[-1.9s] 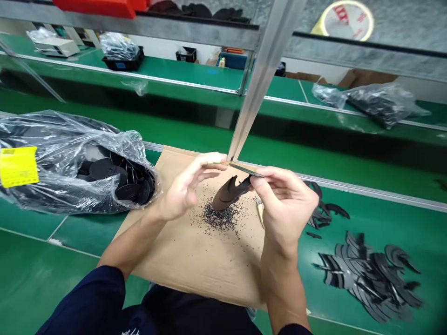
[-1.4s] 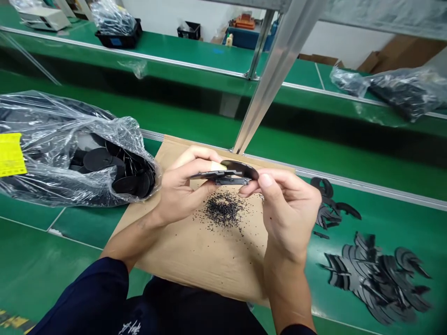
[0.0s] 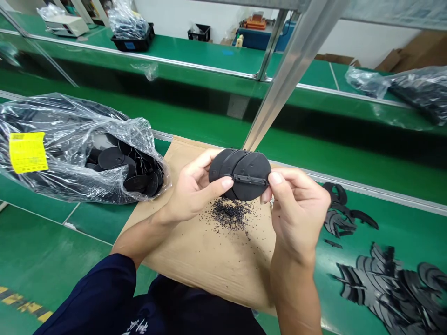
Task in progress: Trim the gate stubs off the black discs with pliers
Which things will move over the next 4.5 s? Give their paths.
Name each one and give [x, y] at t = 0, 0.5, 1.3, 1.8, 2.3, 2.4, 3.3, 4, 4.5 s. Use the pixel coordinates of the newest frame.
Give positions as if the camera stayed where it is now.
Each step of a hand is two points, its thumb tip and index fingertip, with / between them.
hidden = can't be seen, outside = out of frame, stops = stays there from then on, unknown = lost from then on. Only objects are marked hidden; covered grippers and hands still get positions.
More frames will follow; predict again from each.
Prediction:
black layered plastic disc: [240, 175] [243, 171] [248, 180] [248, 180] [246, 179] [246, 180] [245, 176] [243, 176] [248, 184]
left hand: [232, 178]/[236, 157] [237, 179]/[238, 162] [236, 183]/[244, 184] [239, 185]/[249, 176] [234, 179]/[244, 177] [233, 179]/[243, 169] [235, 179]/[239, 172] [234, 178]/[241, 171] [242, 184]/[240, 167]
right hand: [268, 169]/[264, 178] [272, 170]/[268, 174] [280, 172]/[267, 163] [282, 173]/[269, 165] [251, 178]/[265, 155] [252, 179]/[263, 155] [253, 176]/[266, 164] [252, 176]/[265, 175] [243, 203]/[237, 206]

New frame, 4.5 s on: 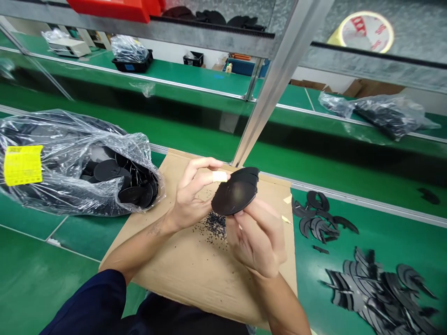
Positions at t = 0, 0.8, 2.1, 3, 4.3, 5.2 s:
black layered plastic disc: [235, 192] [240, 189] [226, 201] [209, 210] [214, 220] [211, 229]
yellow-handled cutting pliers: hidden hidden hidden [262, 212] [236, 225] [235, 236]
left hand: [230, 192]/[228, 177] [227, 189]/[231, 182] [212, 193]/[227, 164] [216, 210]/[213, 203] [216, 226]/[221, 218] [211, 232]/[196, 223]
right hand: [231, 209]/[225, 211] [242, 194]/[249, 194] [231, 193]/[239, 194] [258, 213]/[258, 204] [229, 228]/[229, 215] [227, 237]/[227, 220]

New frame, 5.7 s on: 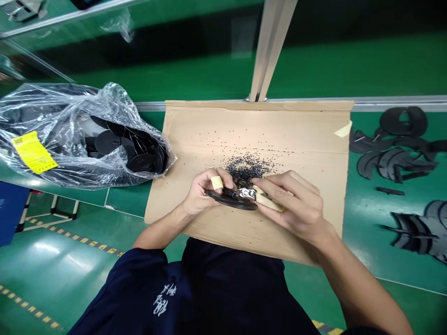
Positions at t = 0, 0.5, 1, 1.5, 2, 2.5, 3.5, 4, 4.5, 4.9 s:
black layered plastic disc: [231, 198] [229, 203] [218, 65] [208, 89] [199, 90] [188, 92] stops
yellow-handled cutting pliers: [260, 197] [257, 200] [290, 174] [294, 174] [302, 163] [300, 158] [296, 172] [304, 168] stops
black crescent-shaped plastic piece: hidden hidden hidden hidden hidden hidden hidden hidden [437, 245] [401, 191]
black crescent-shaped plastic piece: hidden hidden hidden hidden hidden hidden hidden hidden [444, 248] [403, 197]
left hand: [227, 202]/[212, 191] [224, 205]/[216, 198] [212, 76]/[219, 74] [200, 85]/[207, 85] [216, 93]/[220, 97] [120, 134]/[112, 127] [185, 161]/[188, 143] unknown
right hand: [254, 195]/[250, 181] [254, 200]/[249, 189] [282, 175]/[283, 164] [290, 172]/[290, 164] [294, 163]/[298, 151] [292, 160]/[299, 149] [292, 171]/[300, 162] [398, 193]/[373, 188] [434, 241]/[413, 234] [403, 181]/[388, 175]

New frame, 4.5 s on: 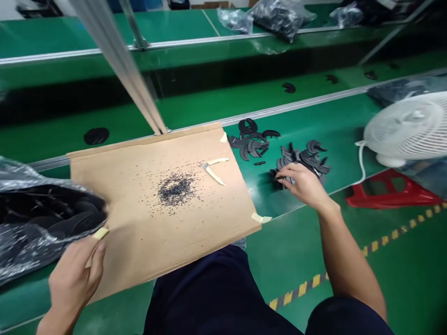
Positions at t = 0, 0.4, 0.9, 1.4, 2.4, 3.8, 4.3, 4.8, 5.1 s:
black crescent-shaped plastic piece: [278, 177] [250, 157] [204, 135] [194, 175] [159, 205] [156, 223] [160, 224] [159, 235] [220, 188]
black crescent-shaped plastic piece: [278, 177] [252, 159] [204, 136] stops
black plastic disc: hidden hidden hidden [70, 193] [153, 210] [152, 225] [157, 226] [157, 236] [219, 186]
left hand: [104, 241]/[109, 236] [112, 232]/[117, 224] [79, 202]/[87, 198] [76, 187]/[79, 186] [150, 202]/[153, 194] [156, 227]/[150, 210] [159, 227]/[155, 215] [161, 232]/[163, 227] [170, 214]/[175, 205]
right hand: [275, 176]/[271, 177] [247, 152]/[245, 151] [200, 127]/[199, 126] [193, 161]/[190, 166] [144, 211]/[149, 206] [158, 222]/[159, 218] [159, 225]/[161, 222] [160, 235]/[166, 228] [216, 186]/[220, 182]

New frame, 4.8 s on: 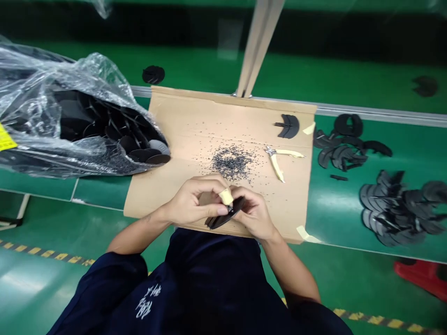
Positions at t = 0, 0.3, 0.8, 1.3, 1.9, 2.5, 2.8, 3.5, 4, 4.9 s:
black crescent-shaped plastic piece: [227, 213] [288, 192] [301, 192] stops
black crescent-shaped plastic piece: [289, 126] [289, 126] [290, 123] [268, 152] [227, 183] [232, 183] [233, 186] [234, 184] [231, 186] [230, 188]
black plastic disc: [225, 213] [288, 190] [301, 182] stops
black plastic disc: hidden hidden hidden [163, 147] [210, 169] [221, 180] [223, 183] [216, 179] [223, 183] [224, 186]
left hand: [231, 212]/[230, 206] [230, 194]/[236, 187] [204, 182]/[205, 184] [167, 152]/[167, 149] [205, 157]/[211, 152] [224, 178]/[229, 164] [224, 183]/[231, 167] [219, 180]/[218, 166] [218, 176]/[210, 169] [225, 189]/[220, 169]
right hand: [229, 214]/[226, 206] [286, 188]/[288, 184] [287, 126]/[283, 121] [272, 141]/[275, 143] [217, 179]/[217, 173] [219, 186]/[222, 173] [220, 187]/[223, 176] [221, 185]/[223, 173] [217, 189]/[219, 172] [223, 187]/[226, 181]

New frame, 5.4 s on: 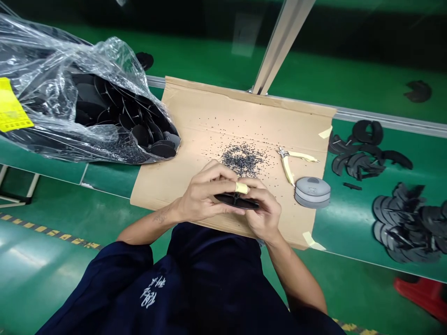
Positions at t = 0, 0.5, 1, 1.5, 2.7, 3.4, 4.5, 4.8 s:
black crescent-shaped plastic piece: [242, 201] [244, 199] [244, 199] [236, 211] [313, 134] stops
black plastic disc: [235, 200] [241, 199] [241, 199] [235, 210] [315, 130] stops
black crescent-shaped plastic piece: hidden hidden hidden hidden [364, 161] [389, 202] [250, 179] [251, 185]
black plastic disc: hidden hidden hidden hidden hidden hidden [224, 160] [242, 174]
black plastic disc: hidden hidden hidden hidden hidden hidden [184, 150] [193, 154]
left hand: [245, 209]/[249, 188] [243, 203]/[250, 189] [245, 204]/[248, 192] [243, 209]/[243, 203] [215, 188]/[212, 182] [222, 185]/[226, 187] [218, 150]/[214, 141] [240, 172]/[238, 161]
right hand: [237, 202]/[238, 198] [236, 197]/[238, 191] [240, 198]/[237, 193] [242, 208]/[242, 192] [373, 168]/[360, 160] [394, 197]/[379, 202] [246, 179]/[252, 175] [245, 181]/[244, 171]

